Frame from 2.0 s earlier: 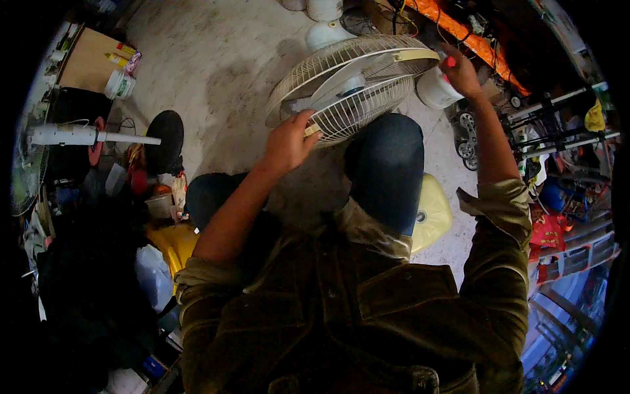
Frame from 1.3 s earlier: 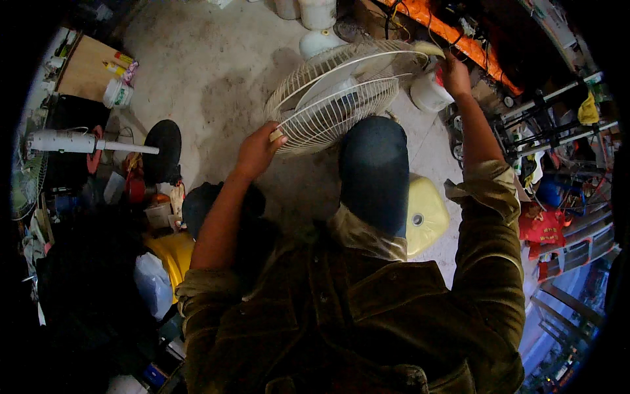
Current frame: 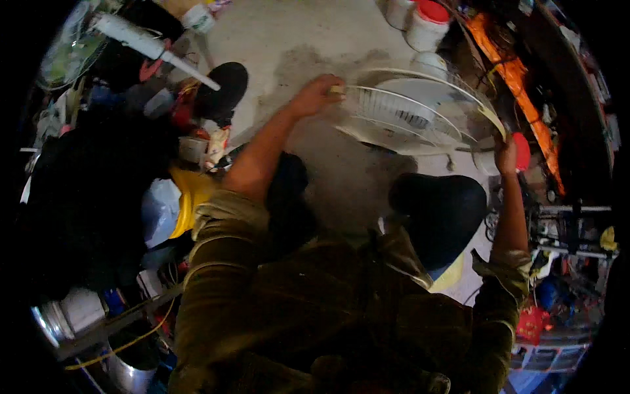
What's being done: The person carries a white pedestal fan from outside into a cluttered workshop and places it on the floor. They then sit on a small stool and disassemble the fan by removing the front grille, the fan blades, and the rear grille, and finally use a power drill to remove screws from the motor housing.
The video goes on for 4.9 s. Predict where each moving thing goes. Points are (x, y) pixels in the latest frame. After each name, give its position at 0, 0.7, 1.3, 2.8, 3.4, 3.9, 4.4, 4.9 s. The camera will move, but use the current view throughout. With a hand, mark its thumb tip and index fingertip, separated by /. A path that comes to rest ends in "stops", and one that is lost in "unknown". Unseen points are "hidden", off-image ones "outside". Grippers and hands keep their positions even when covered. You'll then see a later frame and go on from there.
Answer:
front wire fan grille: (399, 125) (374, 92) (369, 124) (336, 139) (336, 151) (386, 147) (375, 159) (399, 166)
cream plastic grille rim ring: (423, 113) (369, 60) (344, 77) (332, 144) (312, 140) (250, 140) (199, 127) (212, 133)
left hand: (338, 100)/(340, 89) (283, 98)/(280, 87) (291, 139)/(291, 126) (290, 131)/(288, 122) (276, 124)/(282, 115) (211, 113)/(219, 104) (205, 136)/(202, 119) (250, 185)/(266, 172)
right hand: (493, 136)/(494, 124) (462, 75)/(460, 67) (450, 80)/(455, 59) (392, 155)/(389, 141) (370, 160)/(375, 150) (424, 192)/(428, 181) (421, 235)/(426, 227) (427, 317)/(433, 320)

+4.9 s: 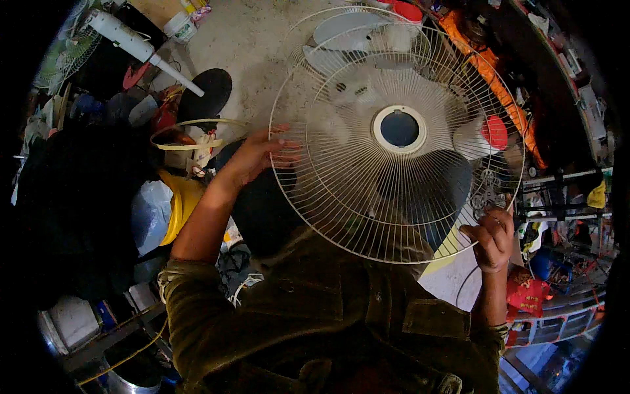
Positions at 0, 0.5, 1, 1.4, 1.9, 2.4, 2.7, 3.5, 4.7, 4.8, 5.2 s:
front wire fan grille: (399, 129) (249, 27) (233, 79) (247, 82) (251, 87) stops
white three-blade fan propeller: (360, 51) (360, 51) (360, 51) (360, 51) (360, 51) (360, 51) (347, 53) (350, 60) stops
blue blade cap: (358, 57) (358, 57) (358, 57) (358, 57) (336, 55) (336, 66) (338, 64) stops
white fan body with rear grille: (364, 47) (364, 47) (364, 47) (361, 32) (358, 31) (353, 43) stops
left hand: (281, 135)/(290, 128) (174, 94)/(182, 88) (222, 76)/(221, 79) (246, 79)/(239, 81) (342, 32)/(335, 34) (335, 39)/(334, 44) (332, 42)/(327, 43) (322, 46)/(317, 48) (333, 52)/(324, 40) (332, 51)/(323, 40) (333, 44)/(327, 39)
right hand: (466, 233)/(475, 227) (466, 76)/(484, 55) (413, 30)/(430, 27) (413, 19)/(421, 20) (391, 37)/(396, 26) (381, 31)/(383, 29) (345, 47)/(341, 31) (344, 55)/(340, 49) (346, 47)/(344, 44) (347, 47)/(345, 44) (352, 48)/(348, 45)

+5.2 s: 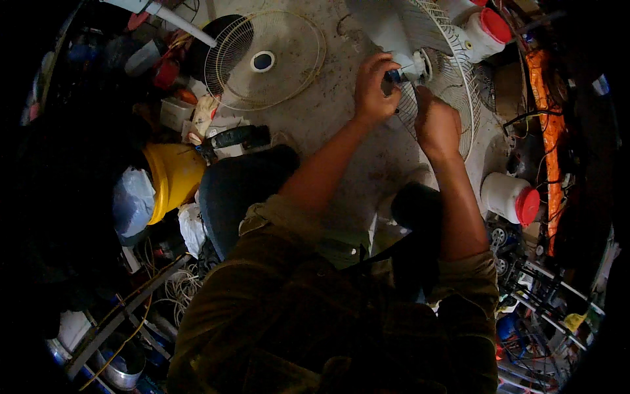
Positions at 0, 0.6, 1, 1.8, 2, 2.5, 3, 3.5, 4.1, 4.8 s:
white three-blade fan propeller: (406, 67) (405, 67) (403, 66) (401, 67) (395, 65) (391, 68) (397, 64) (403, 64) (418, 72) (421, 54)
blue blade cap: (392, 72) (391, 69) (387, 70) (377, 95) hidden hidden hidden hidden hidden hidden
white fan body with rear grille: (424, 64) (424, 64) (424, 64) (424, 64) (424, 64) (424, 64) (424, 64) (426, 65) (440, 69) (428, 51)
left hand: (393, 75)/(386, 60) (369, 60)/(375, 60) (381, 64)/(378, 63) (366, 65)/(364, 67) (376, 68)/(365, 65) (395, 66)/(388, 66) (414, 75)/(395, 57) (416, 79)/(394, 59) (425, 79)/(404, 66) (436, 54)/(420, 54)
right hand: (425, 103)/(419, 90) (429, 105)/(423, 93) (428, 105)/(422, 92) (426, 104)/(419, 91) (423, 103)/(417, 92) (416, 106)/(411, 91) (470, 103)/(501, 79) (477, 102)/(483, 80) (493, 106)/(503, 88) (459, 29)/(455, 14)

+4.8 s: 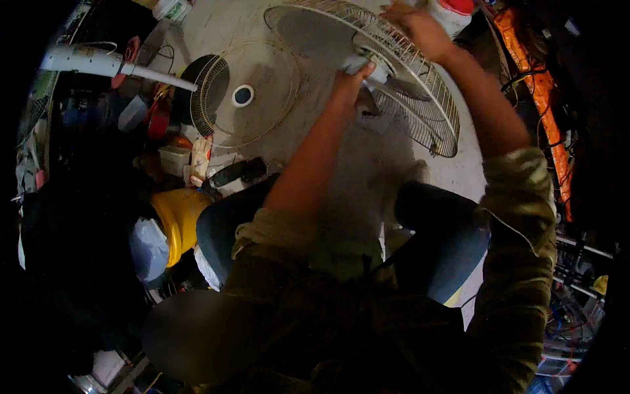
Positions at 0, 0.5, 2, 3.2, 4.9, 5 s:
white three-blade fan propeller: (366, 67) (360, 64) (307, 127) (280, 347) (214, 130) (214, 130)
white fan body with rear grille: (381, 58) (376, 54) (354, 83) (354, 83) (337, 59) (338, 59)
white plastic grille lock nut: (380, 67) (380, 67) (380, 67) hidden (363, 56) (364, 57)
left hand: (376, 65)/(366, 66) (369, 58)/(362, 58) (253, 171)/(269, 145) outside (355, 64)/(338, 58) (356, 63)/(338, 58)
right hand: (395, 27)/(389, 12) (389, 13)/(380, 12) (460, 63)/(457, 47) outside (412, 97)/(424, 81) (413, 97)/(425, 81)

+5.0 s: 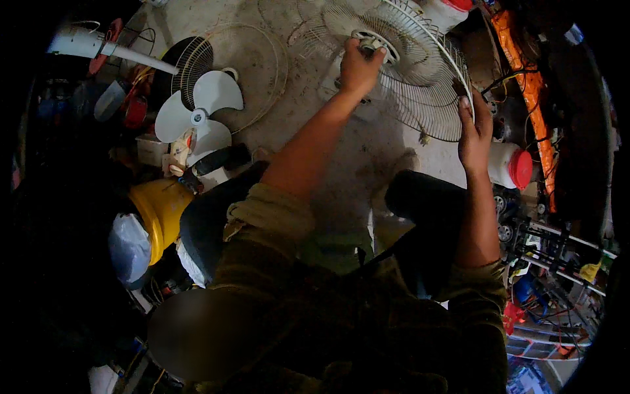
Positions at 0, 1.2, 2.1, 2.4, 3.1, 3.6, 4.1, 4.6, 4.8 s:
white plastic grille lock nut: (371, 46) (372, 53) (380, 53) (385, 52) (368, 51) (375, 52) (387, 48) (378, 44) (371, 45)
left hand: (384, 53)/(362, 45) (383, 64)/(363, 44) (385, 50)/(383, 56) (390, 49)/(388, 56) (377, 60)/(365, 50) (382, 58)/(365, 45) (388, 60)/(373, 43) outside outside
right hand: (460, 100)/(466, 84) (458, 100)/(460, 88) (465, 106)/(468, 91) (470, 104)/(472, 90) (452, 101)/(458, 87) (454, 103)/(459, 89) (484, 121)/(502, 105) (396, 46)/(366, 47) (392, 43)/(361, 33)

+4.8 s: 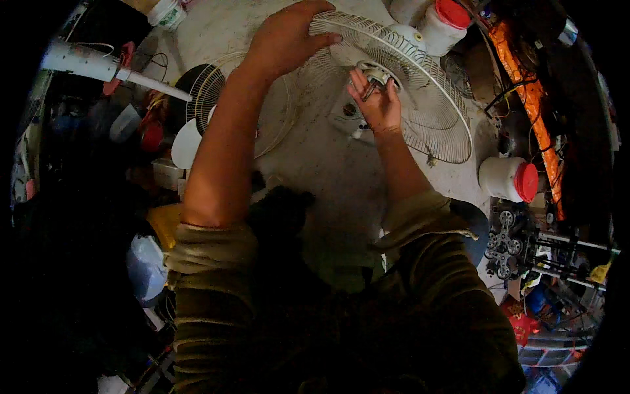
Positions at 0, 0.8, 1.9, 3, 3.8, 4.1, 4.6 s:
white fan body with rear grille: (380, 76) (381, 72) (409, 103) (384, 73) (382, 76) (380, 78) (376, 68)
white plastic grille lock nut: (375, 79) (373, 73) hidden (377, 78) (373, 81) (363, 105) (330, 133)
left hand: (335, 37)/(331, 7) (328, 24)/(327, 13) (345, 42)/(338, 37) (325, 40)/(322, 24) (322, 42)/(319, 28) (319, 44)/(316, 29) (317, 33)/(314, 23)
right hand: (394, 77)/(366, 68) (385, 73)/(370, 66) (398, 81)/(393, 71) (375, 77)/(385, 79) (406, 107)/(399, 104) (391, 102)/(372, 102) (338, 124)/(329, 126)

